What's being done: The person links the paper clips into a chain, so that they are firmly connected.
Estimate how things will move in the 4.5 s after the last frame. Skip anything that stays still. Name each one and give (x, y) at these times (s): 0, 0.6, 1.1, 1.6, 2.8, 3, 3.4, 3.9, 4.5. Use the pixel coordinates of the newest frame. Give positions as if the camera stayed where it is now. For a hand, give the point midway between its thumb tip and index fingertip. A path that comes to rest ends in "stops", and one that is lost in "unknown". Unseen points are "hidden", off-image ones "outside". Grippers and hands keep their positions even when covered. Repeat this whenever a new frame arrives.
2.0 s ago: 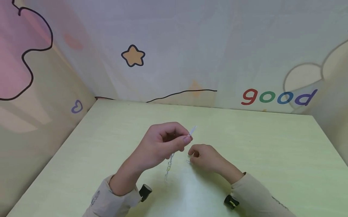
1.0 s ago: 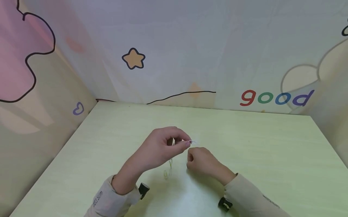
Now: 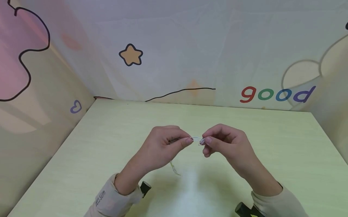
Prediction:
white and yellow paper clip chain: (172, 163) (175, 165) (174, 164) (184, 158) (190, 146) (189, 143) (188, 140) (188, 141) (194, 142)
white paper clip: (202, 142) (202, 142) (206, 138) (217, 131) (222, 126) (225, 125) (224, 120) (227, 120) (241, 112)
left hand: (193, 141) (191, 147) (192, 145) (192, 148) (190, 151) (189, 149) (189, 146) (188, 148) (188, 152)
right hand: (204, 138) (208, 141) (211, 135) (223, 127) (223, 121) (222, 126) (221, 121) (224, 121) (234, 114)

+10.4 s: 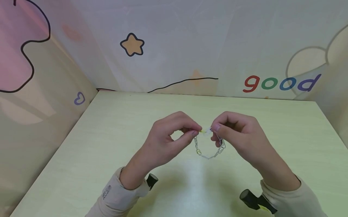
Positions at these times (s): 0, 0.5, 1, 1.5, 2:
white and yellow paper clip chain: (209, 148) (216, 144) (204, 146) (201, 141) (200, 138)
left hand: (199, 131) (202, 133) (196, 138) (197, 126) (191, 136)

